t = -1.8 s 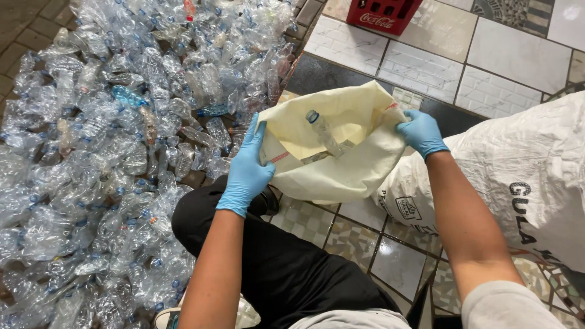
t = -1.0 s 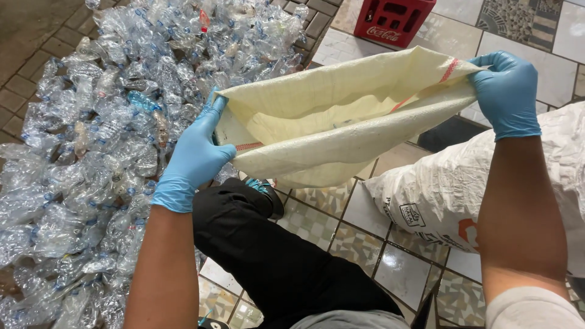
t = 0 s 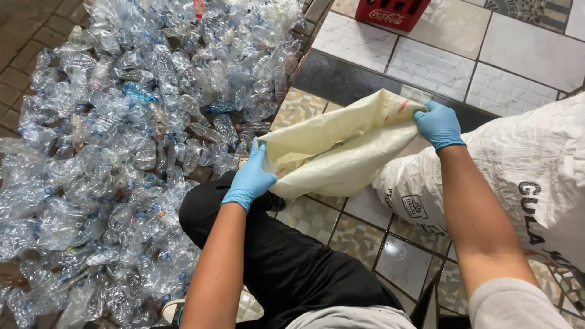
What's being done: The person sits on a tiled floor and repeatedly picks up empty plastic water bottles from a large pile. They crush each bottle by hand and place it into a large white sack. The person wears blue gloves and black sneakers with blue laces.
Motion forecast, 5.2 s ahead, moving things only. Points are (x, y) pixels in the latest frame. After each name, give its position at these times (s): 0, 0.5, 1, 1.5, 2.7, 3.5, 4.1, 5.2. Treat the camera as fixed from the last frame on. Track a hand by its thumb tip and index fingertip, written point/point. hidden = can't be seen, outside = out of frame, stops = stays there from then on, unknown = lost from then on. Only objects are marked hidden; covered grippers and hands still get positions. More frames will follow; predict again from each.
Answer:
pale yellow woven sack: (340, 149) (334, 150) (183, 174) stops
clear plastic bottle: hidden hidden hidden hidden (72, 242) (50, 270) (53, 262) (59, 254)
left hand: (281, 175)/(266, 141) (259, 174)/(257, 146) (119, 227)/(116, 208) (101, 263)/(96, 251) (2, 251)/(68, 238) (18, 286)/outside (48, 246)/(47, 241) (65, 240)/(61, 239)
right hand: (420, 114)/(420, 113) (412, 91)/(430, 83) (255, 88)/(259, 74) (166, 195)/(172, 187) (111, 220)/(89, 229) (80, 233)/(82, 275) (58, 282)/(59, 275) (70, 269)/(81, 241)

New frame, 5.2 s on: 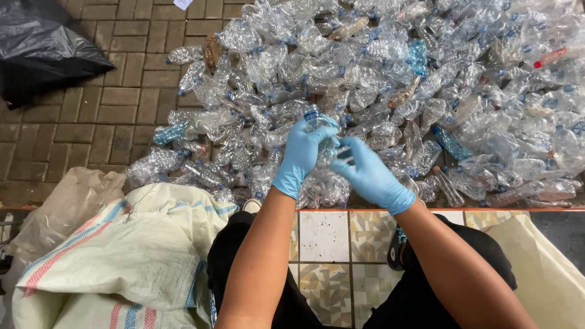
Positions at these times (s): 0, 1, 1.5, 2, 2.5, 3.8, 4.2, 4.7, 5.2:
clear plastic bottle: (322, 135) (335, 142) (340, 152) (355, 159) (350, 166) (341, 144) (329, 147) (328, 149) (342, 164)
left hand: (335, 132)/(331, 126) (328, 135)/(324, 121) (333, 129)/(341, 124) (384, 177)/(375, 124) (358, 141)/(375, 133) (346, 130)/(346, 115) (312, 125)/(327, 123) (326, 130)/(330, 135) (338, 145)/(340, 140)
right hand: (326, 162)/(337, 144) (369, 124)/(384, 121) (339, 131)/(336, 109) (330, 153)/(330, 133) (333, 142)/(337, 134) (319, 163)/(332, 128) (326, 144)/(335, 133) (332, 141)/(346, 159) (338, 143)/(330, 129)

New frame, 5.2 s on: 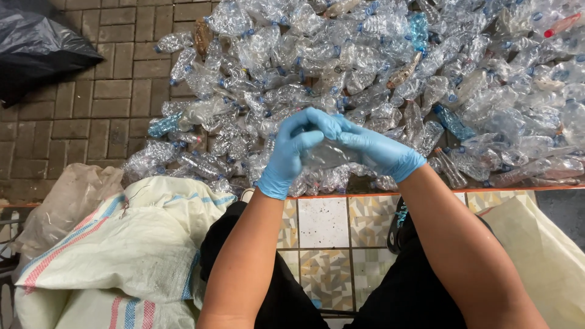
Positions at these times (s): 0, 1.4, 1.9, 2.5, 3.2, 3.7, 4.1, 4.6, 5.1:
clear plastic bottle: (331, 153) (343, 163) (323, 158) (321, 143) (317, 140) (569, 118) outside (545, 278) (492, 309)
left hand: (324, 133)/(328, 127) (344, 154)/(335, 157) (334, 138)/(326, 140) (328, 125)/(323, 132) (325, 120)/(321, 126) (360, 145)/(353, 109) (362, 166)/(361, 124) (352, 170)/(357, 121) (346, 178)/(345, 128)
right hand: (323, 130)/(318, 115) (341, 131)/(329, 140) (314, 186)/(318, 180) (307, 167)/(325, 163) (315, 153)/(332, 155) (535, 132)/(556, 146) (578, 256)/outside (533, 297)/(530, 274) (485, 303)/(508, 309)

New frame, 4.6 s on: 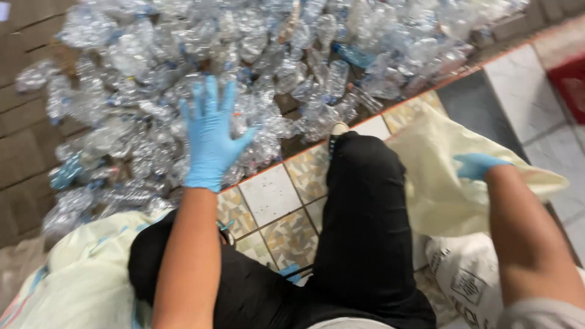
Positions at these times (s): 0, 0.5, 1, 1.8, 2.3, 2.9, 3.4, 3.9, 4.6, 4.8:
clear plastic bottle: (455, 157) (427, 200) hidden hidden hidden hidden hidden hidden hidden hidden
clear plastic bottle with blue neck ring: hidden hidden hidden hidden hidden hidden hidden hidden (263, 142) (253, 125)
left hand: (253, 132)/(232, 83) (249, 142)/(226, 95) (247, 146)/(222, 97) (237, 137)/(203, 92) (238, 133)/(205, 87) (237, 142)/(214, 97) (242, 153)/(228, 110) (244, 156)/(227, 118) (243, 156)/(227, 124) (232, 140)/(210, 99)
right hand: (457, 176)/(452, 158) (418, 198)/(440, 194) (432, 230)/(439, 238) (450, 186)/(461, 165) (289, 90)/(289, 74) (262, 142)/(268, 141) (297, 155)/(300, 156) (296, 150)/(283, 142) (276, 140)/(281, 138) (254, 105)/(262, 106)

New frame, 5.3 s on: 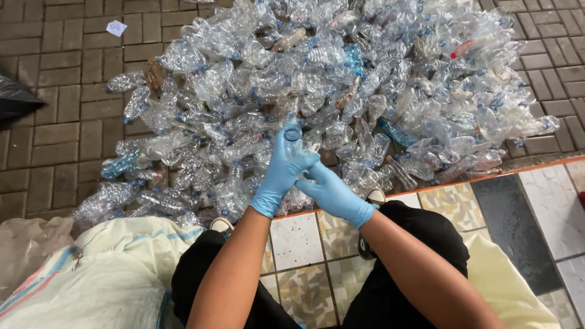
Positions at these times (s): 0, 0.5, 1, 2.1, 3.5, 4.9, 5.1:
clear plastic bottle with blue neck ring: (297, 151) (280, 159) (282, 150) (278, 172) (263, 159) (277, 178) (274, 162)
left hand: (321, 155)/(291, 121) (287, 158)/(291, 126) (288, 134)/(275, 129) (283, 157)/(292, 142) (265, 137)/(263, 120) (287, 153)/(279, 142) (284, 141)/(275, 136)
right hand: (290, 181)/(290, 164) (293, 180)/(289, 170) (284, 179)/(294, 172) (300, 206)/(281, 205) (290, 176)/(278, 165) (292, 206)/(271, 196) (274, 189)/(271, 187)

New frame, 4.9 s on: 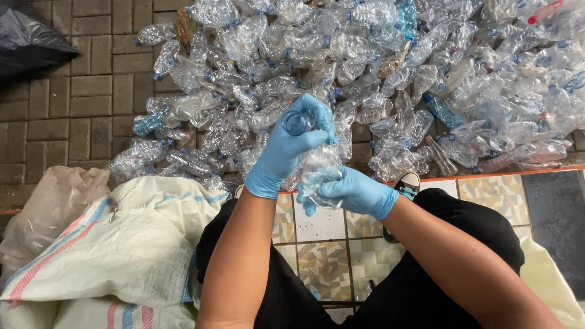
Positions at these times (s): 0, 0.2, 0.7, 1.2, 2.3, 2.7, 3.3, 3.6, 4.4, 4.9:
clear plastic bottle with blue neck ring: (313, 160) (309, 140) (297, 149) (303, 173) (293, 141) (317, 175) (316, 163) (316, 159) (312, 145) (301, 143)
left hand: (330, 135)/(321, 121) (323, 118)/(314, 111) (315, 133)/(313, 115) (331, 161)/(328, 156) (312, 115)/(305, 122) (341, 160)/(332, 160) (341, 139)/(341, 134) (335, 136)/(335, 130) (326, 123)/(324, 127) (313, 120)/(312, 127)
right hand: (325, 191)/(302, 176) (305, 168)/(301, 166) (311, 180)/(299, 163) (317, 194)/(300, 187) (303, 164)/(303, 143) (319, 191)/(310, 172) (329, 183)/(317, 190) (326, 178)/(318, 188) (302, 167)/(314, 164) (314, 162)/(315, 146)

